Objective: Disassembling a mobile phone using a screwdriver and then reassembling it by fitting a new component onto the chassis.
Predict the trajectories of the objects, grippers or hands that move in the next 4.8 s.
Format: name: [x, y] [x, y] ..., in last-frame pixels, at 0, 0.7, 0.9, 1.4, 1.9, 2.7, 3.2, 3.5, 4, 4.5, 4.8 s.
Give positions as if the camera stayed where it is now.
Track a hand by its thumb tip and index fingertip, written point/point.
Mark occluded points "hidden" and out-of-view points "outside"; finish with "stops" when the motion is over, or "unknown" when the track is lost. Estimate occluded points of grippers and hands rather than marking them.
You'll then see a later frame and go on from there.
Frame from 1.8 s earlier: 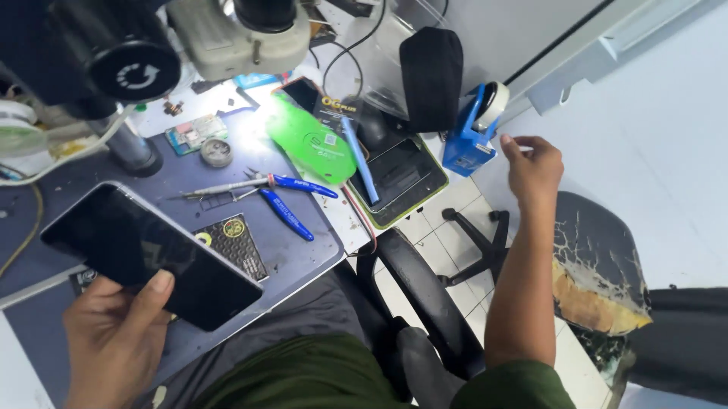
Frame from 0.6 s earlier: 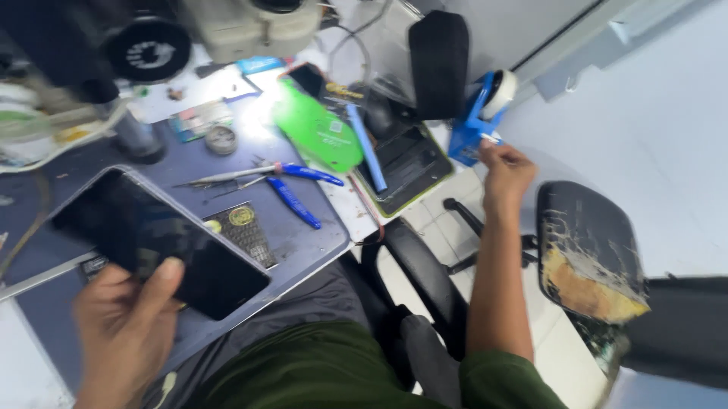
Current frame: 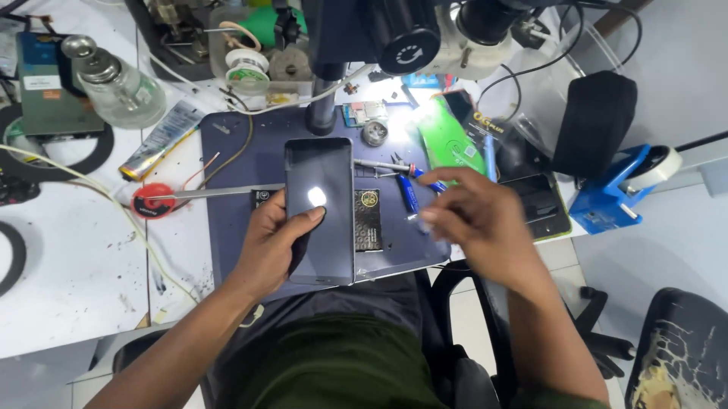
black-screen smartphone: [320, 210] [323, 210] [323, 211] [307, 195] [314, 216] [310, 218] [312, 233] [328, 246] [304, 242] [282, 192] [282, 198]
piece of clear tape: [423, 222] [356, 207] [353, 210] hidden hidden hidden hidden hidden hidden hidden hidden
left hand: [322, 204]/[324, 198] [326, 206]/[329, 199] [324, 207]/[328, 201] [314, 204]/[322, 198] [316, 223]/[317, 208] [313, 219]/[314, 212] [318, 237]/[309, 228] [325, 256]/[316, 240] [304, 243]/[319, 224] [297, 221]/[290, 199] [300, 225]/[292, 199]
right hand: [430, 211]/[430, 179] [360, 207]/[365, 196] [355, 209]/[365, 192] [346, 232]/[356, 202] [348, 223]/[342, 201] [314, 225]/[311, 210] [316, 224]/[328, 216] [323, 242]/[334, 225] [608, 190]/[602, 197] [631, 196]/[618, 204] [639, 201]/[639, 204]

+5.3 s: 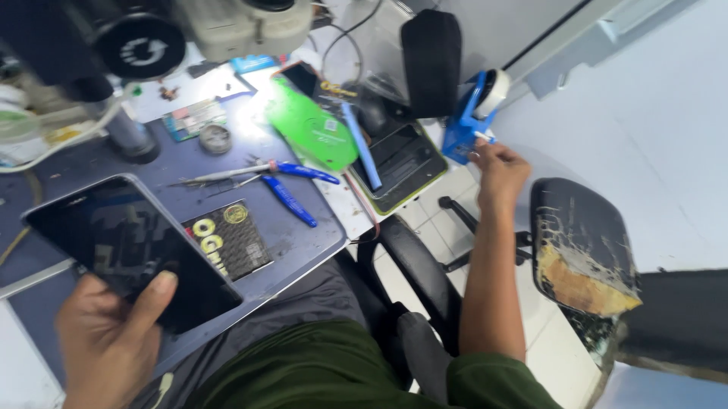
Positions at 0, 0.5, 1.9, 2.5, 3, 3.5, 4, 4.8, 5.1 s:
black-screen smartphone: [133, 253] [156, 260] [164, 276] [163, 264] [160, 282] [159, 288] [167, 287] [183, 300] [173, 283]
piece of clear tape: [477, 149] [466, 183] [204, 272] hidden hidden hidden hidden hidden hidden
left hand: [168, 277]/[152, 256] [176, 278]/[172, 251] [166, 275]/[165, 262] [150, 288]/[121, 273] [153, 290]/[145, 273] [156, 289]/[150, 278] [160, 293]/[157, 282] [185, 311]/[152, 294] [188, 300]/[131, 269]
right hand: [479, 140]/[482, 154] [462, 171]/[482, 184] [207, 261]/[211, 238] [213, 257]/[201, 241] [191, 273]/[175, 263] [177, 288]/[157, 262] [162, 269]/[177, 266] [216, 292]/[196, 280] [199, 287]/[191, 275]

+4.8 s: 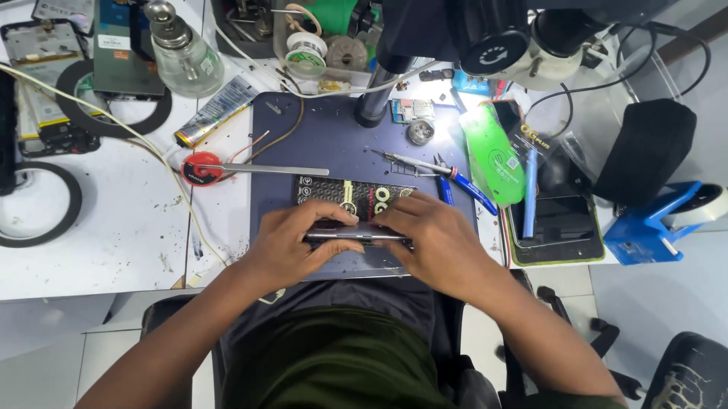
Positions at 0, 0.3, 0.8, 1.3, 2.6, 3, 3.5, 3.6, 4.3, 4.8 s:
black-screen smartphone: [358, 233] [369, 216] [399, 219] [406, 223] [327, 210] [364, 210] [362, 214] [362, 214] [369, 210] [346, 194]
SIM card tray: [402, 169] [402, 169] [402, 169] [402, 169] [401, 172] [444, 164] [410, 211] [408, 211] hidden hidden
left hand: [357, 242]/[346, 217] [366, 235]/[346, 191] [348, 197]/[379, 190] [343, 194]/[380, 205] [317, 229]/[319, 188] [343, 220]/[368, 200] [357, 222]/[370, 207] [357, 222]/[369, 208] [359, 222]/[371, 205] [348, 242]/[330, 208]
right hand: [379, 242]/[373, 224] [388, 229]/[387, 217] [418, 256]/[412, 220] [420, 252]/[404, 221] [412, 175]/[413, 167] [445, 160]/[452, 163] [427, 202]/[429, 202] [425, 200]/[426, 200] [408, 224]/[404, 211] [421, 240]/[420, 219]

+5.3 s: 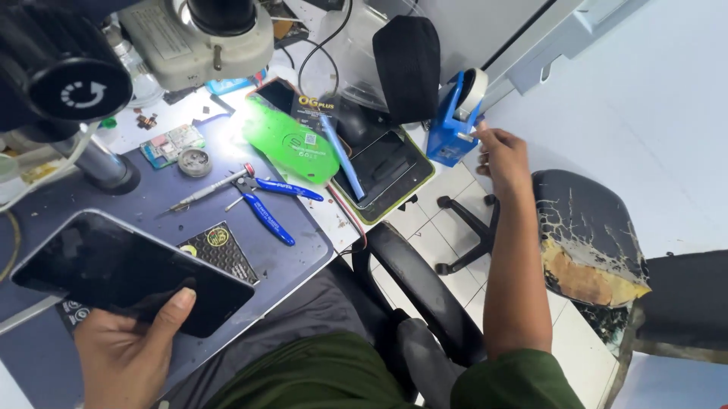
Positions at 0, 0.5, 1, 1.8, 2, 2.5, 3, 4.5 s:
black-screen smartphone: [133, 273] [138, 275] [137, 271] [132, 277] [133, 275] [127, 281] [125, 277] [180, 289]
piece of clear tape: hidden hidden [456, 149] [211, 302] [207, 304] [202, 308] [202, 301] hidden
left hand: [189, 293]/[184, 293] [192, 293]/[189, 300] [195, 292]/[194, 308] [156, 291]/[139, 274] [151, 294]/[135, 276] [153, 286]/[135, 265] [148, 285]/[129, 264] [173, 301]/[174, 285]
right hand: [480, 123]/[473, 137] [473, 124]/[474, 131] [462, 142]/[461, 157] [217, 292]/[209, 278] [212, 294]/[212, 281] [205, 294]/[209, 281] [215, 333]/[204, 258] [206, 278]/[196, 267]

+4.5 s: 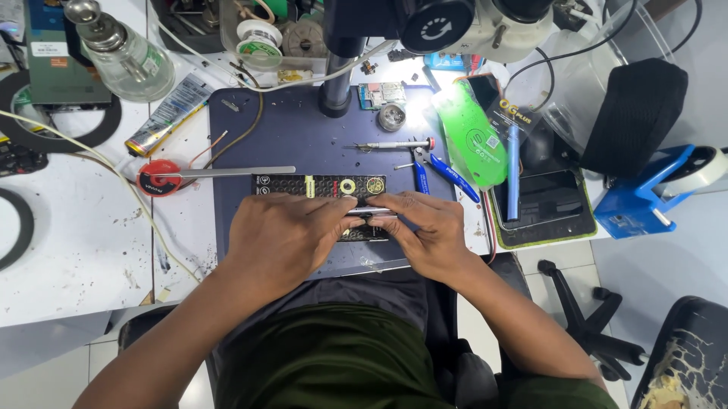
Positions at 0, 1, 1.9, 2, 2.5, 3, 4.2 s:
black-screen smartphone: [353, 212] [342, 220] [304, 225] [285, 200] [323, 195] [324, 194] [340, 231]
piece of clear tape: hidden hidden hidden hidden hidden [652, 222] [394, 193]
left hand: [347, 219]/[351, 207] [354, 230]/[355, 216] [316, 232]/[322, 219] [312, 227]/[303, 215] [326, 195]/[325, 178] [329, 195]/[328, 175] [357, 216]/[355, 191]
right hand: [373, 215]/[371, 201] [368, 210]/[373, 211] [634, 212]/[625, 214] [702, 219]/[686, 227] [674, 202]/[674, 216] [657, 219]/[660, 230] [396, 183]/[411, 179]

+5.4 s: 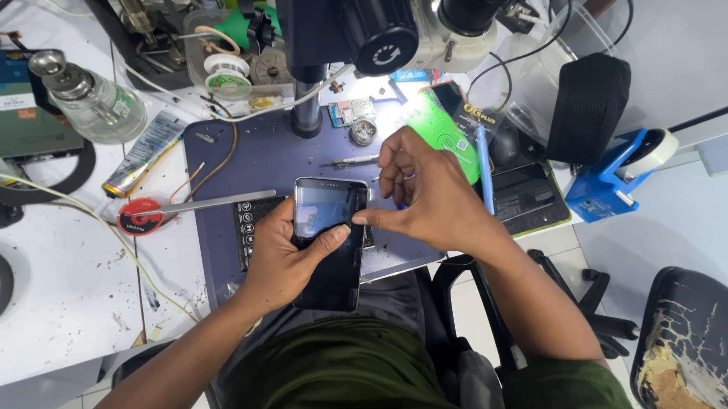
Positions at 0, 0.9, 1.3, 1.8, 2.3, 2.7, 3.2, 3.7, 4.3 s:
black-screen smartphone: [329, 243] [307, 220] [296, 221] [286, 223] [296, 254] [305, 271] [310, 264] [303, 258] [318, 253]
left hand: [344, 228]/[338, 204] [282, 230]/[279, 214] [274, 227]/[275, 208] [273, 225]/[266, 219] [283, 260]/[274, 253] [291, 277]/[275, 272] stops
right hand: [355, 221]/[383, 171] [346, 215]/[336, 205] [323, 230]/[312, 201] [264, 213]/[268, 217] [276, 254]/[289, 232] [286, 274]/[293, 253] [288, 251]/[289, 249] [312, 273]/[296, 271] [313, 288]/[280, 263]

